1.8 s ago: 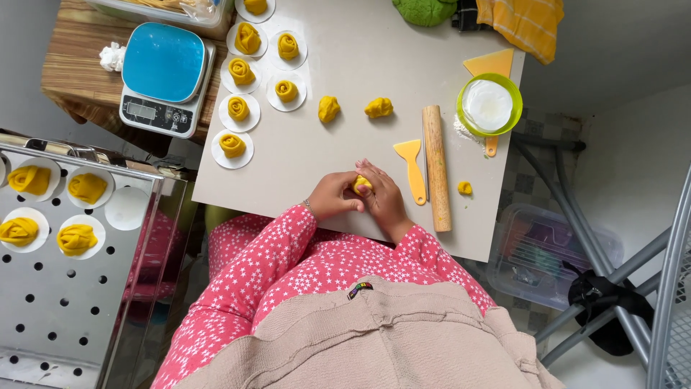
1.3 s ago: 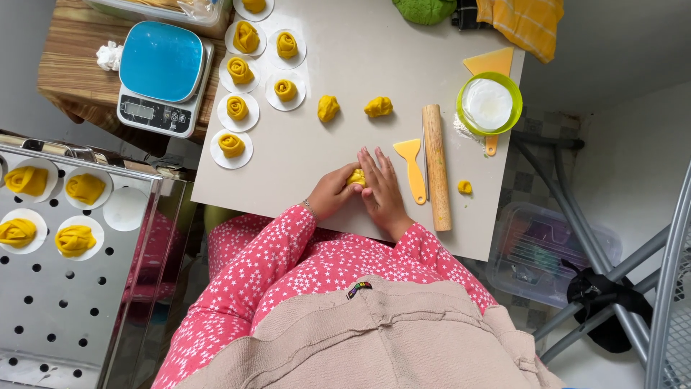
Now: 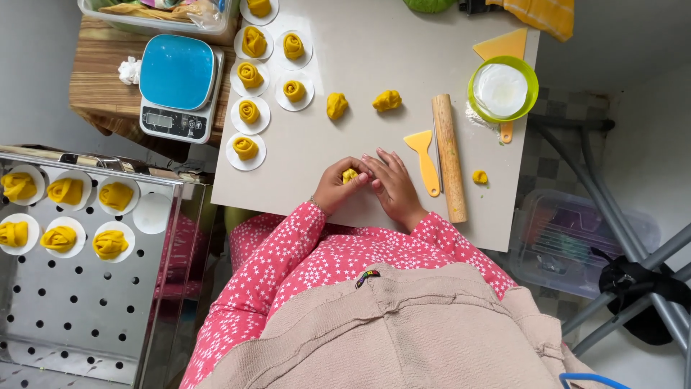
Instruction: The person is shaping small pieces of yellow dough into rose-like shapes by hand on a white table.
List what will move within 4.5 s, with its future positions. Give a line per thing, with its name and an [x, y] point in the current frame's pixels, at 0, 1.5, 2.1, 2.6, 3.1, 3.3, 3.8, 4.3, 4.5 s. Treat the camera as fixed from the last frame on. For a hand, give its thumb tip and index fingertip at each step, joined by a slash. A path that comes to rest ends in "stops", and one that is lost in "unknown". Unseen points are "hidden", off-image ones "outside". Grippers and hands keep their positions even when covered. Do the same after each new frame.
yellow dough piece: [350, 176] [363, 171] [368, 180] [374, 175] [366, 173] [363, 173] [364, 167] [363, 169] [359, 169]
left hand: [369, 177]/[368, 173] [362, 174]/[364, 150] [366, 173]/[367, 175] [365, 173]/[374, 168] [367, 178]/[372, 166] [364, 179]/[369, 164] [367, 177]/[369, 160] [366, 177]/[366, 155] [365, 179]/[363, 157]
right hand: [374, 185]/[360, 158] [360, 187]/[365, 155] [359, 192]/[361, 165] [375, 181]/[374, 165] [358, 192]/[365, 151] [355, 191]/[362, 152] [361, 186]/[368, 151] [364, 180]/[366, 156] [362, 181]/[360, 156]

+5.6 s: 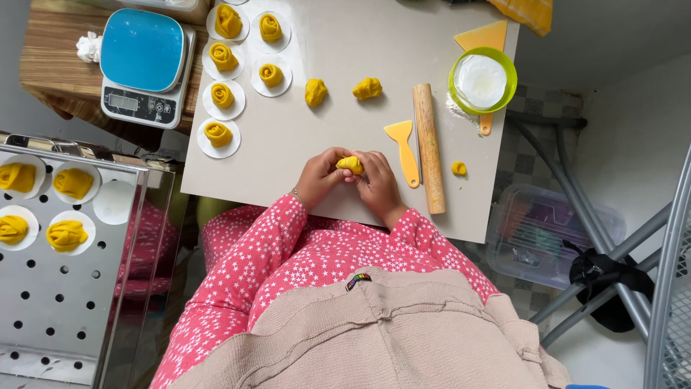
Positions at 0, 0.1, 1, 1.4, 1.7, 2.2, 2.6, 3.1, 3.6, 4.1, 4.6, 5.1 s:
yellow dough piece: [350, 164] [353, 163] [356, 167] [359, 174] [359, 175] [359, 177] [355, 168] [352, 168] [358, 170] stops
left hand: [352, 172]/[350, 158] [349, 168]/[348, 156] [355, 180]/[357, 156] [349, 176]/[358, 167] [349, 179]/[354, 172] [365, 192]/[368, 160] [352, 178]/[354, 162] [352, 172]/[347, 157] [362, 188]/[359, 155] [353, 178]/[351, 165] [355, 171]/[351, 165] [359, 179]/[360, 157]
right hand: [347, 174]/[352, 155] [350, 174]/[356, 153] [353, 169]/[364, 175] [345, 175]/[363, 176] [346, 176]/[362, 178] [360, 166]/[367, 182] [351, 174]/[362, 165] [344, 183]/[351, 155] [358, 175]/[362, 173] [355, 169]/[364, 179] [358, 171]/[356, 153] [358, 168]/[366, 177]

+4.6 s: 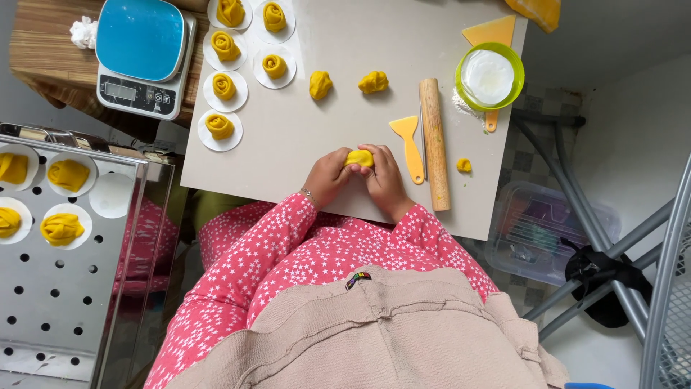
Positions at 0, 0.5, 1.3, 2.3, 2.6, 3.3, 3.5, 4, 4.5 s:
yellow dough piece: [360, 159] [363, 161] [358, 160] [367, 158] [362, 165] [348, 165] [346, 155] [357, 161] [359, 163]
left hand: [358, 164]/[354, 158] [362, 172]/[363, 151] [354, 161]/[356, 166] [360, 170]/[364, 158] [365, 183]/[360, 155] [358, 166]/[358, 161] [343, 154]/[354, 148] [358, 166]/[362, 145] [358, 169]/[356, 161]
right hand: [362, 165]/[360, 146] [361, 161]/[369, 170] [346, 179]/[358, 141] [376, 155]/[367, 147] [373, 157]/[356, 144] [344, 183]/[347, 142] [342, 182]/[351, 142] [354, 168]/[358, 147] [358, 167]/[359, 157]

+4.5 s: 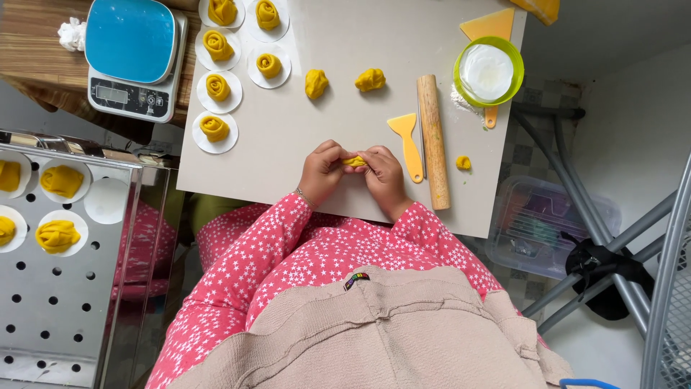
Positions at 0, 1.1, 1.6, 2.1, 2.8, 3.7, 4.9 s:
left hand: [355, 167]/[352, 159] [363, 178]/[359, 142] [357, 168]/[360, 143] [346, 160]/[348, 159] [363, 178]/[362, 143] [351, 158]/[349, 172] [351, 157]/[348, 167]
right hand: [355, 165]/[355, 155] [356, 165]/[362, 151] [354, 163]/[360, 150] [347, 175]/[348, 148] [359, 161]/[365, 167] [355, 169]/[356, 167] [346, 171]/[353, 159]

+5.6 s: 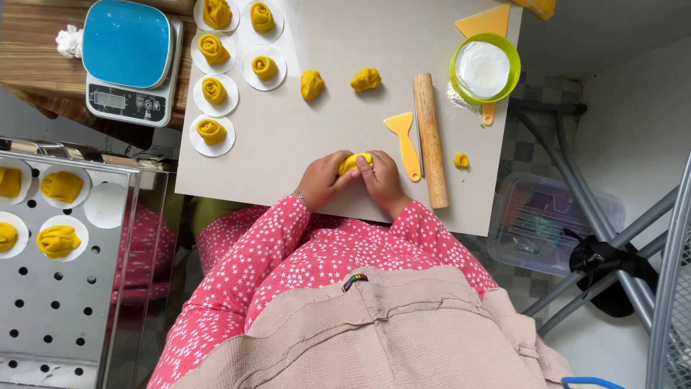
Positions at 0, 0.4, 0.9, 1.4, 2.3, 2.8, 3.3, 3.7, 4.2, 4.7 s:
yellow dough piece: [355, 163] [352, 158] [355, 164] [356, 161] [352, 166] [344, 161] [342, 159] [349, 163] [348, 158] [348, 170]
left hand: [356, 171]/[352, 157] [344, 153]/[347, 158] [363, 180]/[353, 158] [353, 166]/[348, 170] [349, 165]/[351, 162] [353, 173]/[350, 146] [348, 170]/[346, 148] [345, 171]/[352, 152] [351, 170]/[352, 144] [342, 169]/[348, 165]
right hand: [359, 158]/[359, 167] [346, 169]/[355, 153] [369, 163]/[354, 146] [359, 171]/[352, 143] [347, 167]/[331, 154] [343, 178]/[347, 134] [336, 184]/[342, 141] [342, 174]/[345, 140] [352, 166]/[347, 140] [334, 188]/[339, 148]

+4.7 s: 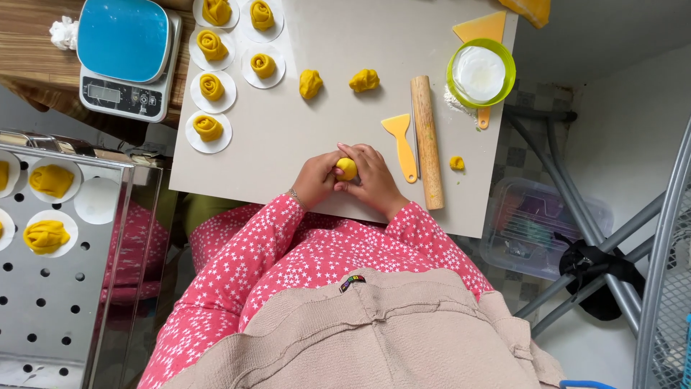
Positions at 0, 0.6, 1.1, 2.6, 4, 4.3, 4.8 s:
left hand: [340, 168]/[347, 163] [346, 160]/[344, 155] [352, 165]/[346, 162] [347, 167]/[345, 147] [347, 164]/[343, 157] [348, 162]/[349, 148] [335, 160]/[341, 151]
right hand: [333, 186]/[338, 146] [344, 168]/[347, 147] [357, 162]/[357, 152] [350, 170]/[347, 142] [347, 164]/[352, 159] [349, 165]/[351, 150] [334, 176]/[342, 148]

